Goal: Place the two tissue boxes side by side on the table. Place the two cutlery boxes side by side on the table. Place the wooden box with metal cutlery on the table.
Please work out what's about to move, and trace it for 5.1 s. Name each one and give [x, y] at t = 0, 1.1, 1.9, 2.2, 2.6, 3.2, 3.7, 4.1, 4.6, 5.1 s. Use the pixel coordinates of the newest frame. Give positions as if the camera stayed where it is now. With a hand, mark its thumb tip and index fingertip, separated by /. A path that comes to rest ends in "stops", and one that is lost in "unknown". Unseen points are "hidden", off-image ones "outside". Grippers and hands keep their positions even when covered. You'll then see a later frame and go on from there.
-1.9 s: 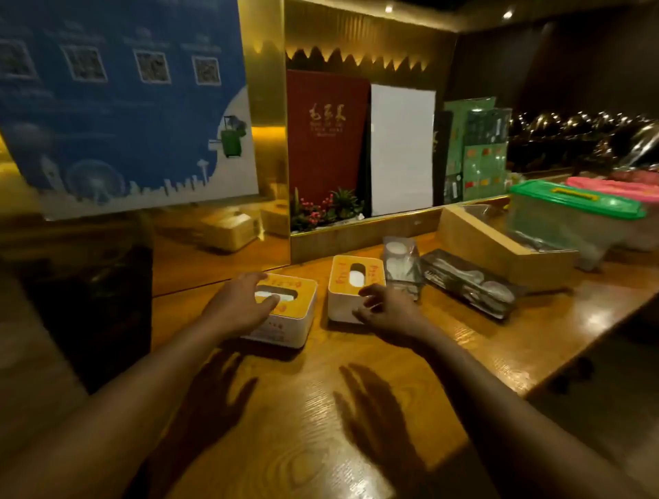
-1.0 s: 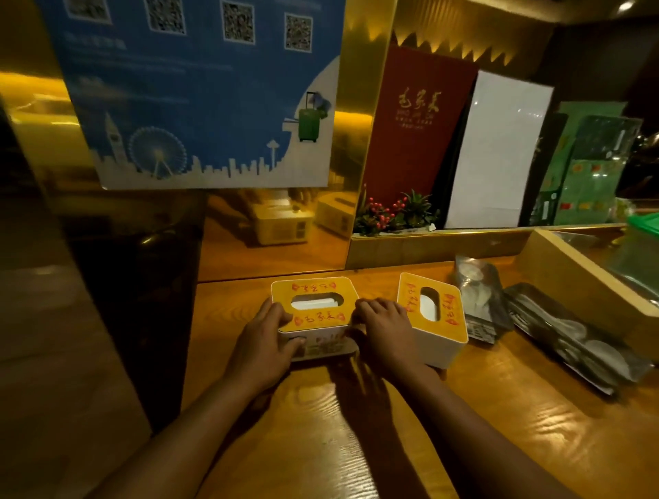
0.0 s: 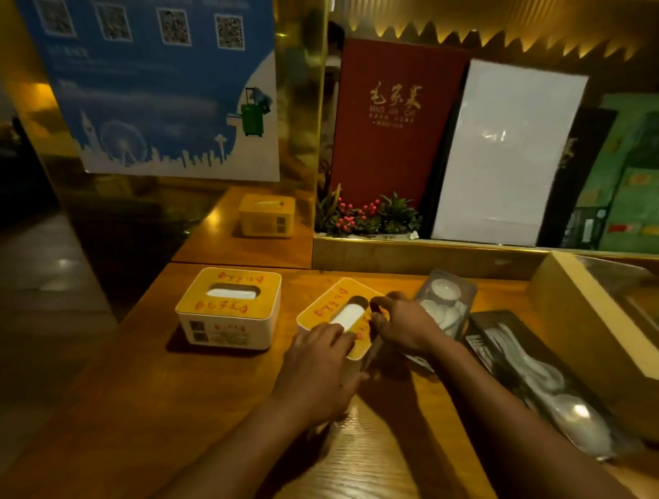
white tissue box with yellow lid: [343, 319] [332, 330] [301, 325] stops
grey cutlery box with spoons and small cup: [443, 309] [443, 309] [432, 324] [418, 332] [417, 336] [426, 337] stops
grey cutlery box with spoons and ladle: [541, 381] [541, 381] [541, 381] [541, 381] [528, 364] [516, 366] [510, 330] [514, 326] [537, 326] [537, 326]
left hand: [370, 368]/[361, 328] [308, 358]/[314, 311] [459, 384]/[445, 327] [440, 387]/[437, 341] [443, 391]/[433, 343] [495, 413]/[474, 363] [530, 386]/[510, 338] [525, 375]/[506, 340] outside/[637, 347] outside/[614, 333]
right hand: [373, 312]/[372, 305] [369, 352]/[373, 338] [446, 377]/[434, 347] [454, 405]/[442, 363] [567, 433]/[536, 371] [561, 431]/[548, 389] [528, 383]/[519, 347] [524, 378]/[513, 343] outside outside

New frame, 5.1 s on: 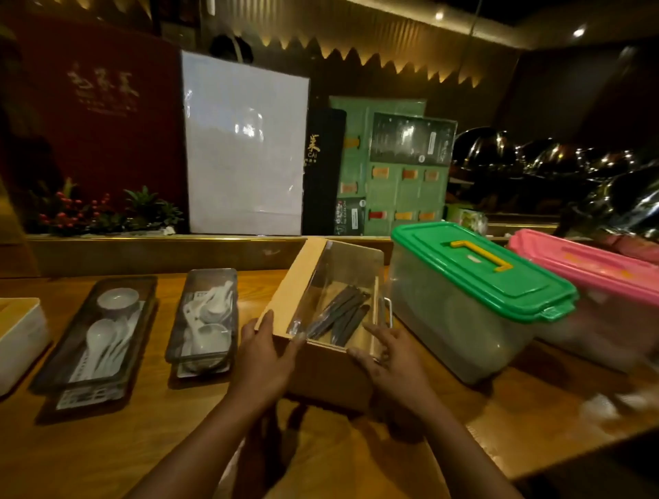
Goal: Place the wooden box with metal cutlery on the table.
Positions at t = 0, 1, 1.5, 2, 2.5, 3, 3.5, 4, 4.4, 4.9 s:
grey cutlery box with spoons and ladle: [206, 321] [206, 321] [206, 321] [206, 321] [206, 321] [206, 321] [206, 321] [206, 321] [206, 321] [174, 312]
wooden box with clear lid and metal cutlery: [329, 314] [317, 310] [311, 307] [302, 313] [303, 308] [311, 309] [324, 310] [327, 311] stops
left hand: [302, 331]/[269, 305] [253, 293]/[237, 279] [237, 284]/[225, 272] [216, 275]/[212, 261] [234, 280]/[224, 274] [253, 291]/[243, 266] [268, 297]/[263, 275] [267, 296]/[252, 279] [252, 304]/[235, 285] [223, 306]/[212, 287]
right hand: [354, 350]/[364, 321] [378, 278]/[379, 263] [352, 287]/[367, 267] [327, 305]/[359, 282] [366, 300]/[384, 284] [380, 307]/[392, 288] [399, 317]/[413, 298] [400, 316]/[413, 297] [387, 319]/[402, 299] [389, 320]/[405, 305]

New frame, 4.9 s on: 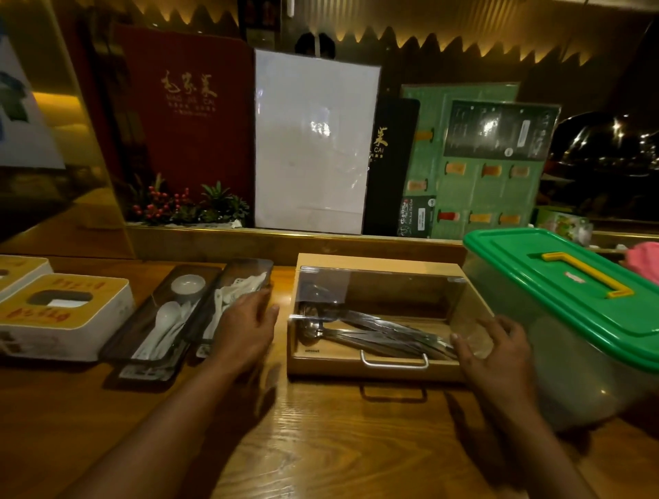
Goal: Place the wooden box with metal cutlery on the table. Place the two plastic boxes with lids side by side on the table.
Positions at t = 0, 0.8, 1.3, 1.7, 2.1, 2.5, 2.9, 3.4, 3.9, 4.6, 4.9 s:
grey cutlery box with spoons and ladle: [233, 305] [245, 312] [236, 317] [236, 317] hidden hidden hidden hidden hidden hidden hidden
plastic box with green lid: [571, 314] [571, 314] [571, 314] [571, 314] [570, 320] [559, 313] stops
plastic box with pink lid: [644, 260] [644, 260] [644, 260] [644, 260] [644, 260] [644, 260] [644, 260] outside outside outside outside
left hand: [277, 304]/[269, 284] [272, 351]/[256, 317] [295, 313]/[283, 285] [468, 326]/[452, 287] outside/[589, 290] [607, 313]/[539, 271] [573, 301]/[536, 264] outside outside outside outside
right hand: [455, 340]/[477, 324] [472, 355]/[497, 328] [536, 364]/[551, 341] outside outside outside outside outside outside outside outside

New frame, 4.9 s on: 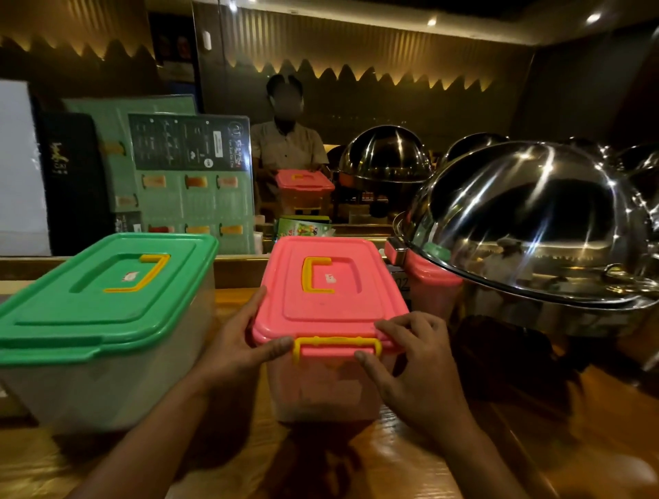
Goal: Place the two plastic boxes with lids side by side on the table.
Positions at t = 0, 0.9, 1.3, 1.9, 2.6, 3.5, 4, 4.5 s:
plastic box with green lid: [108, 321] [108, 321] [108, 321] [108, 321] [147, 319] [228, 295] [229, 294] [244, 293]
plastic box with pink lid: [329, 319] [334, 294] [335, 292] [336, 289] [338, 284] stops
left hand: [296, 344]/[280, 282] [311, 303]/[288, 256] [316, 304]/[295, 260] [209, 312]/[214, 275] [24, 362]/[68, 278] [162, 314]/[159, 255] [162, 315]/[158, 257] [122, 317]/[123, 257]
right hand: [362, 352]/[378, 324] [365, 309]/[386, 285] [368, 308]/[388, 285] [302, 318]/[313, 295] [81, 351]/[158, 314] [208, 307]/[256, 284] [204, 307]/[256, 282] [206, 311]/[261, 289]

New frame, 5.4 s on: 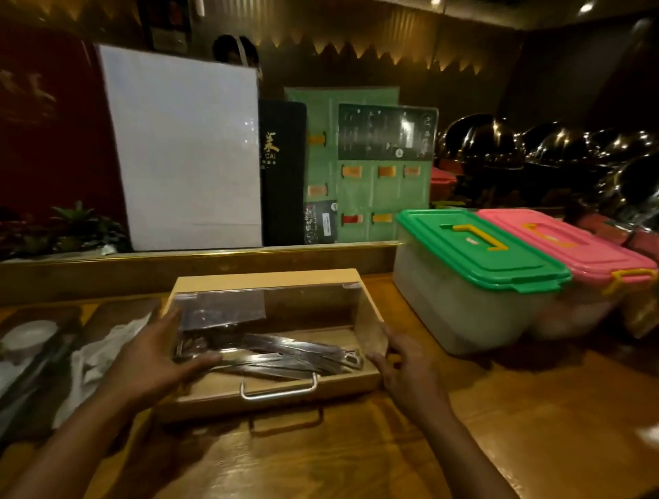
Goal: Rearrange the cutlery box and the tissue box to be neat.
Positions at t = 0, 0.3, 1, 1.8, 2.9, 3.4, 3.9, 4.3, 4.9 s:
grey cutlery box with spoons and ladle: [98, 360] [98, 360] [98, 360] [98, 360] [104, 364] [188, 354] [231, 344] [237, 342] [242, 341]
wooden box with clear lid and metal cutlery: [273, 342] [297, 332] [347, 313] [354, 307] stops
left hand: [225, 359]/[209, 314] [256, 360]/[233, 294] [323, 330]/[281, 279] [326, 327]/[282, 277] [86, 376]/[75, 340] [168, 376]/[162, 339] [217, 361]/[214, 330] [221, 357]/[219, 326] [100, 364]/[107, 332]
right hand: [371, 353]/[380, 319] [391, 340]/[400, 309] [434, 321]/[442, 304] [436, 321]/[446, 304] [74, 441]/[105, 372] [184, 416]/[201, 363] [238, 412]/[246, 359] [246, 416]/[256, 362] [71, 411]/[114, 372]

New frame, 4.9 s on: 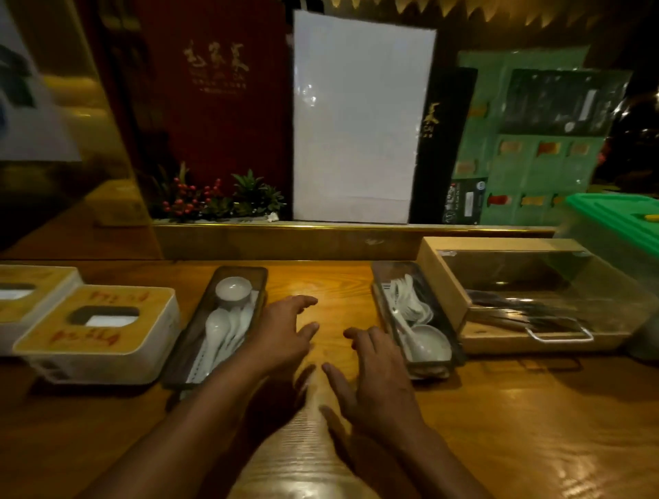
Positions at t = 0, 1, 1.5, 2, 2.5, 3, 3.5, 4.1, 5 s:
white tissue box with yellow lid: [103, 333] [103, 333] [103, 333] [103, 333] [103, 333] [103, 333] [103, 333] [145, 327] [282, 281]
grey cutlery box with spoons and small cup: [218, 327] [314, 327] [347, 323] [352, 321] [353, 319] [353, 319] [357, 314] stops
left hand: [320, 322]/[316, 294] [308, 332]/[293, 288] [342, 324]/[332, 285] [347, 322]/[337, 282] [353, 321]/[339, 282] [353, 318]/[337, 279] [241, 300]/[240, 269] [120, 304]/[122, 267] [254, 289]/[246, 252]
right hand: [325, 363]/[342, 332] [331, 387]/[343, 343] [361, 389]/[378, 344] [365, 395]/[382, 346] [372, 380]/[388, 334] [363, 367]/[390, 320] [224, 351]/[243, 315] [142, 350]/[176, 305] [296, 295]/[317, 273]

